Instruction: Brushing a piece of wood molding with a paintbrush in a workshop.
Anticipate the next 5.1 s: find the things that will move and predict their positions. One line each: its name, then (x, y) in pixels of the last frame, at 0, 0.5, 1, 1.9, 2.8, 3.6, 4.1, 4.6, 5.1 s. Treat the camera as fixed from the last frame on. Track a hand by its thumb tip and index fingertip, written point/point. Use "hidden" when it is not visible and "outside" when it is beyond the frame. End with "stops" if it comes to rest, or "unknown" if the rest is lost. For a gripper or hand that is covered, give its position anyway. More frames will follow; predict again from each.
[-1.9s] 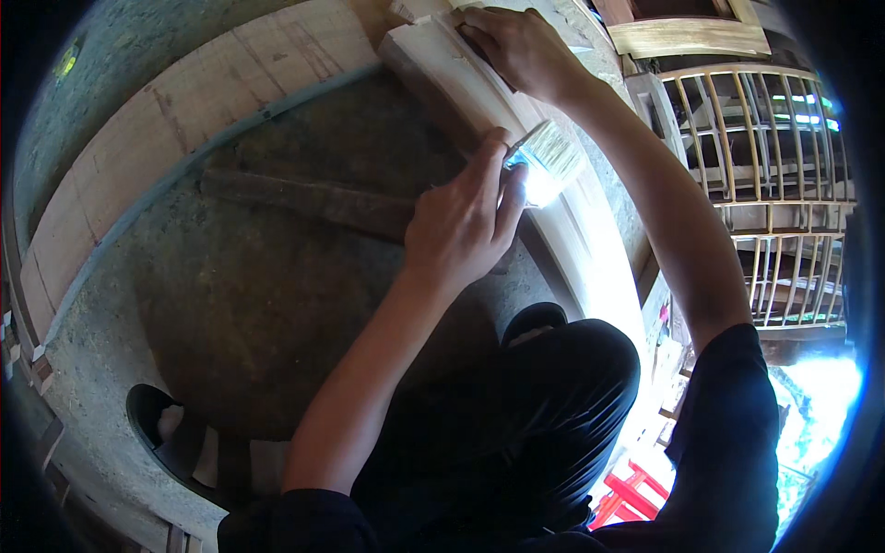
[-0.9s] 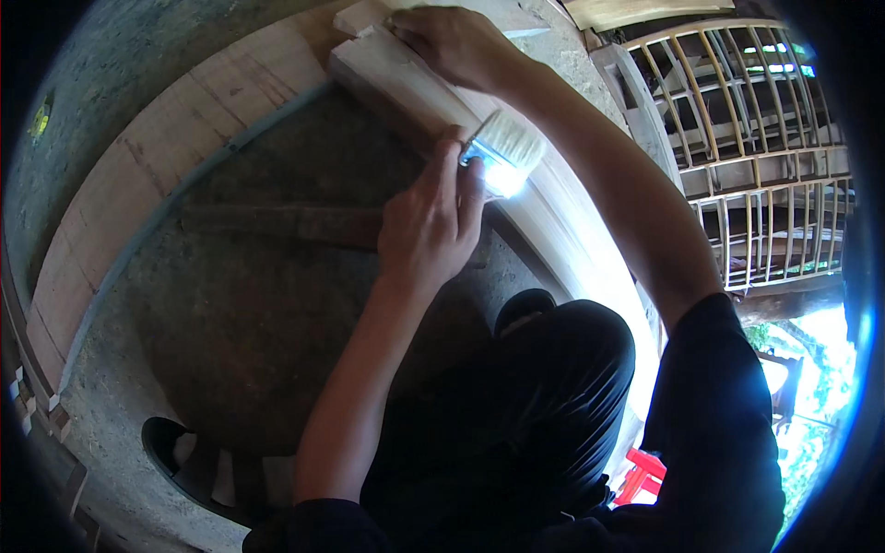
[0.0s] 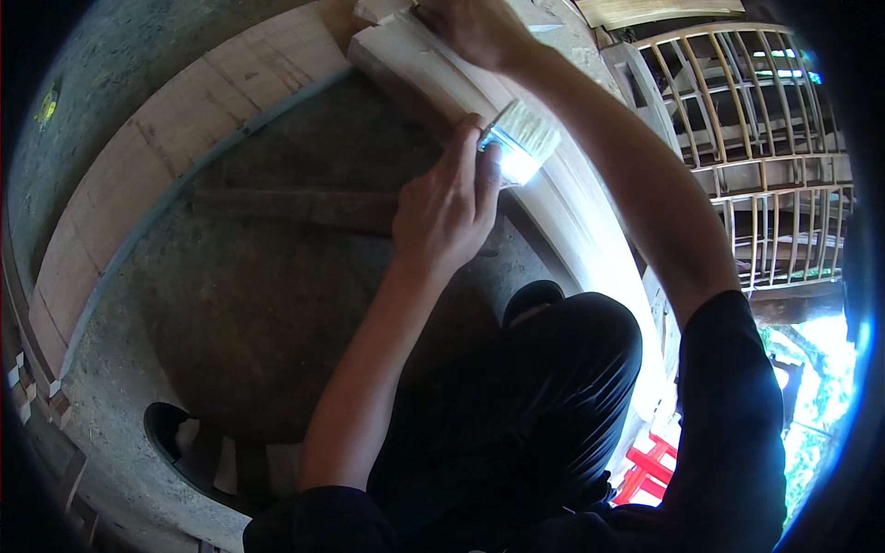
folded dark sandpaper: (429, 21) (433, 33) (449, 48) (447, 31) (446, 45) (435, 33) (431, 23) (443, 30) (446, 45)
right hand: (433, 12)/(431, 9) (438, 16)/(444, 17) (436, 28)/(439, 27) (445, 23)/(442, 18) (440, 28)/(432, 20) (441, 19)/(448, 24) (438, 9)/(446, 13) (441, 15)/(430, 12) (437, 20)/(448, 19)

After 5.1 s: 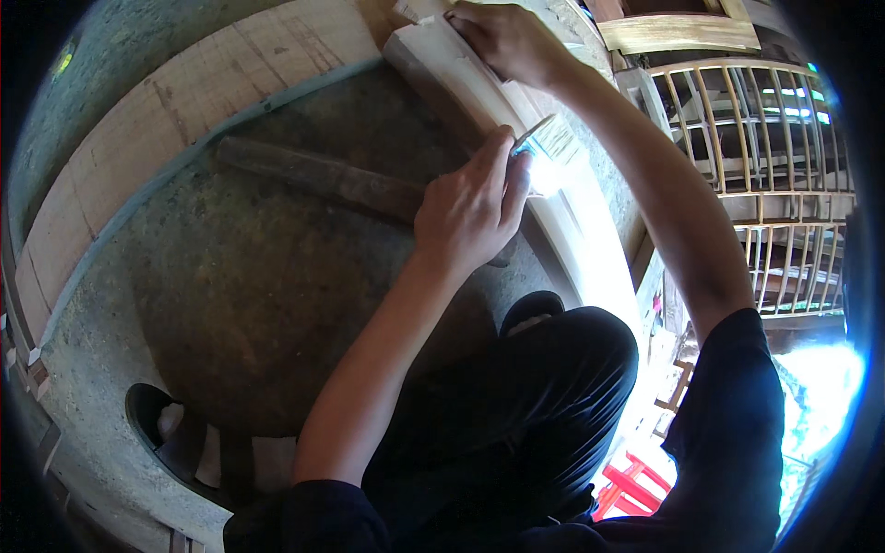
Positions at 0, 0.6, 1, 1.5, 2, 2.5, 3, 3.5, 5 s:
paintbrush with blue metal band and orange handle: (542, 160) (548, 158) (543, 150) (545, 151) (522, 157) (516, 157) (527, 157) stops
folded dark sandpaper: (473, 44) (481, 46) (475, 39) (506, 29) (493, 34) (478, 18) (486, 17) (447, 11) (443, 18)
left hand: (531, 160)/(511, 141) (537, 160)/(516, 139) (531, 158)/(512, 139) (535, 158)/(516, 135) (513, 154)/(493, 144) (507, 155)/(491, 137) (517, 155)/(499, 137) (520, 154)/(500, 140) (525, 153)/(503, 135)
right hand: (468, 18)/(477, 19) (476, 24)/(485, 29) (469, 9)/(475, 22) (470, 5)/(488, 28) (499, 61)/(477, 37) (496, 40)/(449, 15) (493, 11)/outside (457, 13)/(462, 14) (463, 16)/(468, 23)

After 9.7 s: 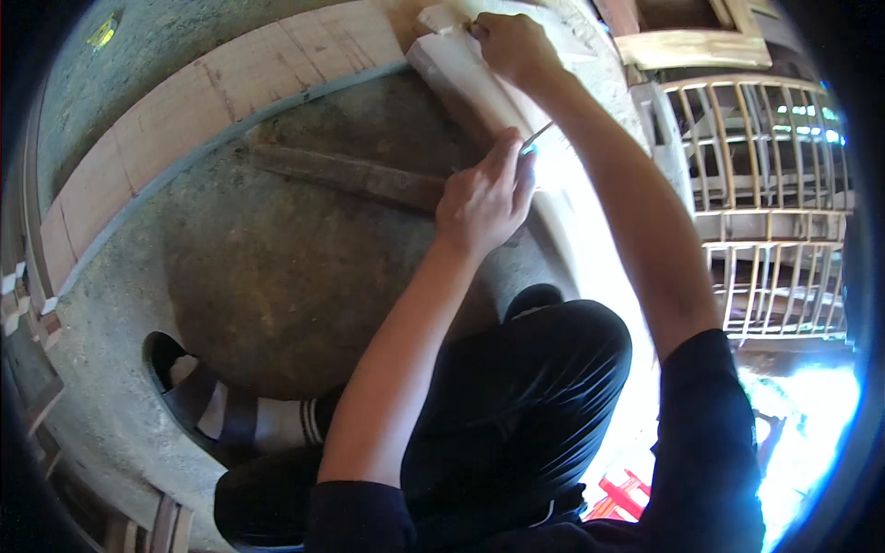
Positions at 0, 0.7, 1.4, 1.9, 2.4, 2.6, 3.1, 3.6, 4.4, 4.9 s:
paintbrush with blue metal band and orange handle: (548, 156) (544, 158) (532, 164) (538, 159) (549, 161) (532, 160) (539, 158) (527, 163) stops
folded dark sandpaper: (473, 29) (471, 34) (462, 35) (465, 40) (467, 45) (468, 47) (507, 82) (499, 32) (492, 38) hidden
left hand: (536, 158)/(522, 139) (535, 160)/(518, 138) (529, 158)/(511, 139) (535, 161)/(517, 142) (541, 160)/(524, 144) (524, 161)/(507, 144) (533, 157)/(515, 142) (519, 163)/(499, 147) (525, 165)/(506, 144) (527, 162)/(507, 142)
right hand: (482, 29)/(484, 34) (471, 32)/(483, 38) (473, 43)/(470, 42) (476, 36)/(480, 39) (490, 40)/(498, 48) (474, 41)/(477, 45) (512, 77)/(520, 83) (490, 80)/(479, 50) (470, 66)/(463, 27) (472, 61)/(463, 28)

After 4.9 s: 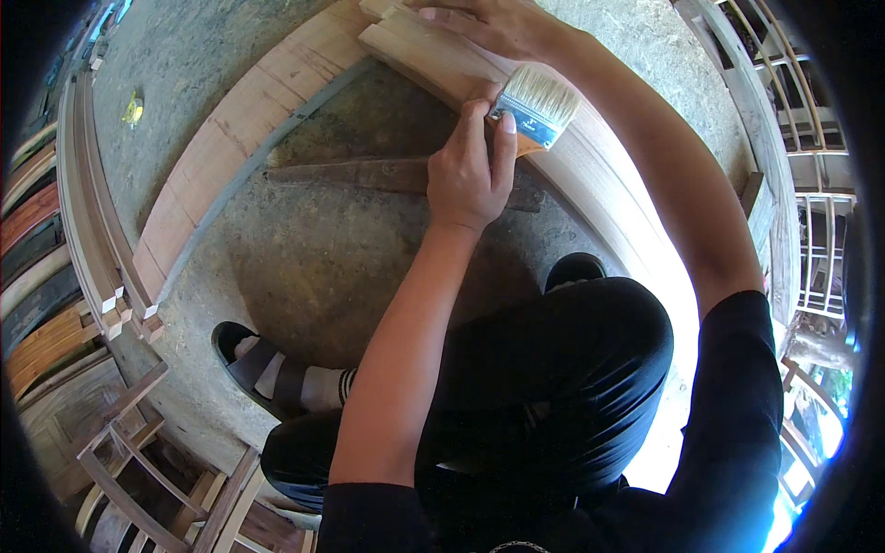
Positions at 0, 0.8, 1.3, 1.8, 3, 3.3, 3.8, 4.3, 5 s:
paintbrush with blue metal band and orange handle: (527, 118) (528, 119) (512, 124) (510, 125) (530, 117) (537, 112) (538, 110) (536, 115) (537, 107)
folded dark sandpaper: hidden hidden outside outside (417, 2) (420, 0) (430, 3) (445, 14) (476, 18)
left hand: (515, 120)/(495, 102) (513, 120)/(495, 104) (497, 127)/(480, 114) (497, 126)/(482, 112) (524, 121)/(503, 103) (523, 124)/(503, 99) (526, 124)/(507, 104) (524, 126)/(502, 99) (522, 122)/(504, 94)
right hand: (437, 30)/outside (445, 37)/(423, 4) (437, 11)/outside (412, 9)/(423, 2) (442, 12)/(447, 9) (455, 13)/(463, 14) (445, 4)/(449, 5) (453, 13)/(453, 6) (484, 14)/(490, 19)

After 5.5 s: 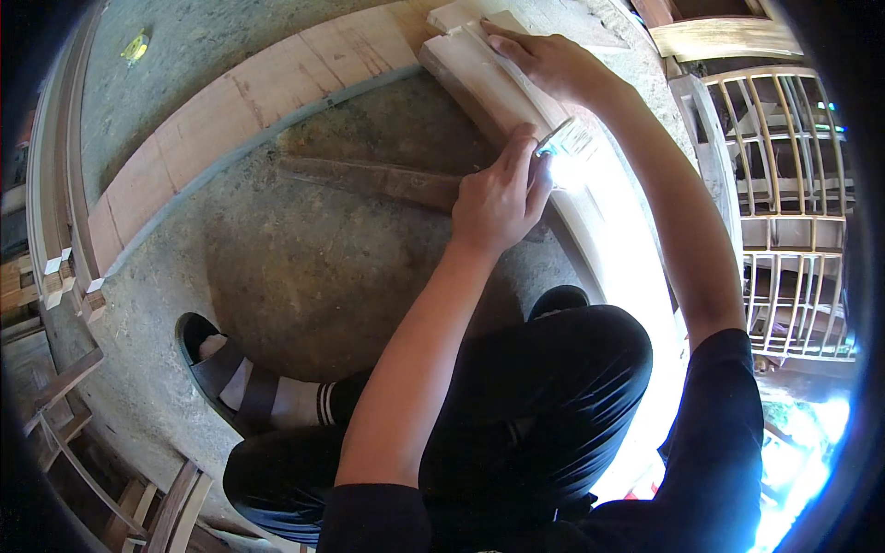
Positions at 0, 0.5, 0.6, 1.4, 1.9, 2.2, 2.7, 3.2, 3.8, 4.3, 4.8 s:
right hand: (499, 49)/(497, 31) (492, 48)/(487, 26) (476, 50)/(482, 32) (489, 66)/(488, 29) (507, 62)/(495, 44) (506, 73)/(491, 34) (494, 61)/(478, 17) (508, 38)/(507, 22) (481, 29)/(497, 36) (504, 37)/(502, 29) (513, 30)/(512, 30)

